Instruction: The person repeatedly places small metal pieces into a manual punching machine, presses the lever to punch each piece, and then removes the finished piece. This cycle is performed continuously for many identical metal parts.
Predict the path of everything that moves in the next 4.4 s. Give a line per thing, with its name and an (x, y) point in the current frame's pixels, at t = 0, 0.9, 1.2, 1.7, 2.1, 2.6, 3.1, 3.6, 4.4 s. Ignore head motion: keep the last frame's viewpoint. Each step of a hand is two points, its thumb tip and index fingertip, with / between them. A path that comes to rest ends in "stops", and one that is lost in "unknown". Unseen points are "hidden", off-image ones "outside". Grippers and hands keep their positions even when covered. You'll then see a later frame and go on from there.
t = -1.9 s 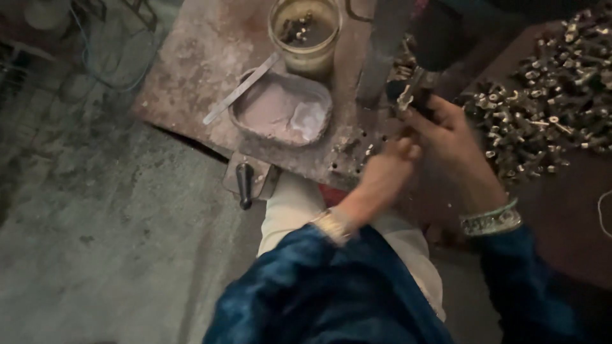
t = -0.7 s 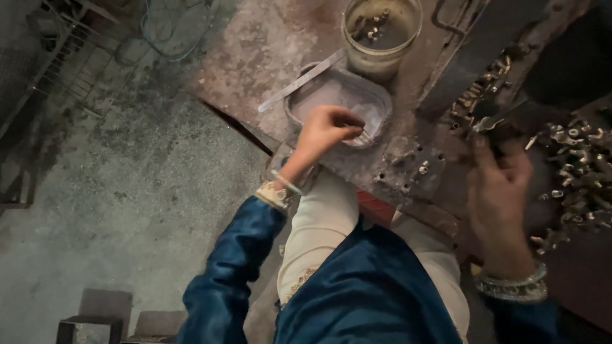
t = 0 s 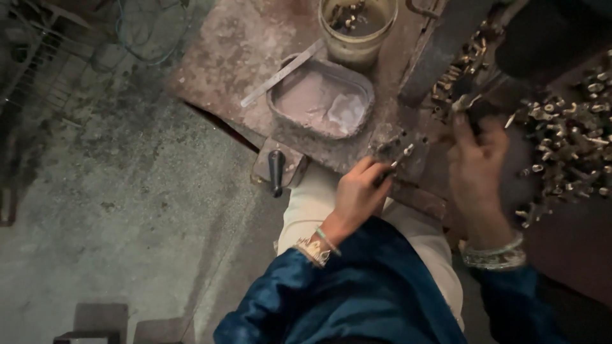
small brass fitting: (465, 102) (456, 104) (453, 104) (419, 153) (400, 115) hidden hidden hidden hidden
small brass fitting: (408, 150) (408, 150) (408, 150) (408, 150) (408, 150) (435, 119) (449, 97) (454, 96) (474, 89)
dark holding tool: (476, 120) (467, 122) (465, 121) (435, 163) (438, 168) (444, 135) (456, 107) (454, 110) (479, 99)
left hand: (390, 177)/(390, 167) (389, 155)/(385, 137) (387, 159)/(381, 136) (385, 153)/(398, 133) (377, 123)/(380, 109) (428, 134)/(433, 111) (422, 192)/(433, 181) (451, 179)/(457, 171) (401, 176)/(408, 164)
right hand: (462, 121)/(475, 119) (453, 127)/(461, 119) (451, 120)/(447, 110) (426, 168)/(426, 160) (441, 185)/(440, 161) (434, 139)/(429, 128) (438, 119)/(435, 110) (440, 115)/(435, 105) (457, 110)/(445, 100)

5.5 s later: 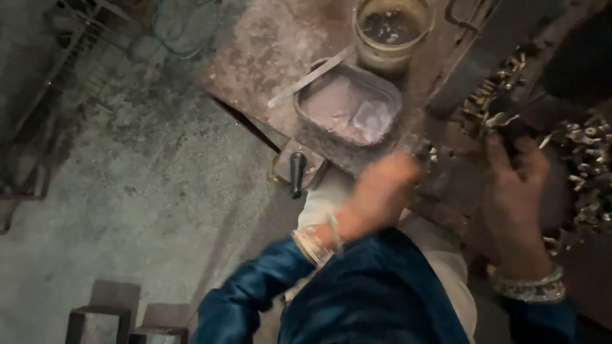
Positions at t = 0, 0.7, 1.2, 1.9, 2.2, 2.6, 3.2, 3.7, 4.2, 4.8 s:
small brass fitting: (499, 120) (496, 122) (489, 121) (491, 128) (491, 124) (499, 122) (458, 148) hidden hidden hidden
small brass fitting: (431, 154) (431, 154) (431, 154) (431, 154) (431, 154) (431, 154) (431, 154) (455, 137) (482, 116) (490, 113)
dark holding tool: (511, 140) (512, 144) (500, 141) (502, 145) (500, 143) (502, 144) (468, 159) (456, 175) (486, 137) (490, 129)
left hand: (407, 190)/(418, 178) (364, 132)/(369, 125) (408, 192)/(407, 180) (426, 177)/(435, 155) (415, 161)/(417, 146) (408, 173)/(406, 152) (408, 158)/(427, 135) (403, 111)/(395, 78) (469, 130)/(475, 104) (553, 251)/(538, 218)
right hand: (495, 147)/(512, 142) (496, 143)/(496, 143) (487, 141)/(494, 134) (489, 137)/(489, 137) (490, 136)/(488, 139) (489, 143)/(486, 137) (455, 166)/(456, 151) (454, 202)/(441, 180) (471, 132)/(471, 117) (471, 130)/(467, 122)

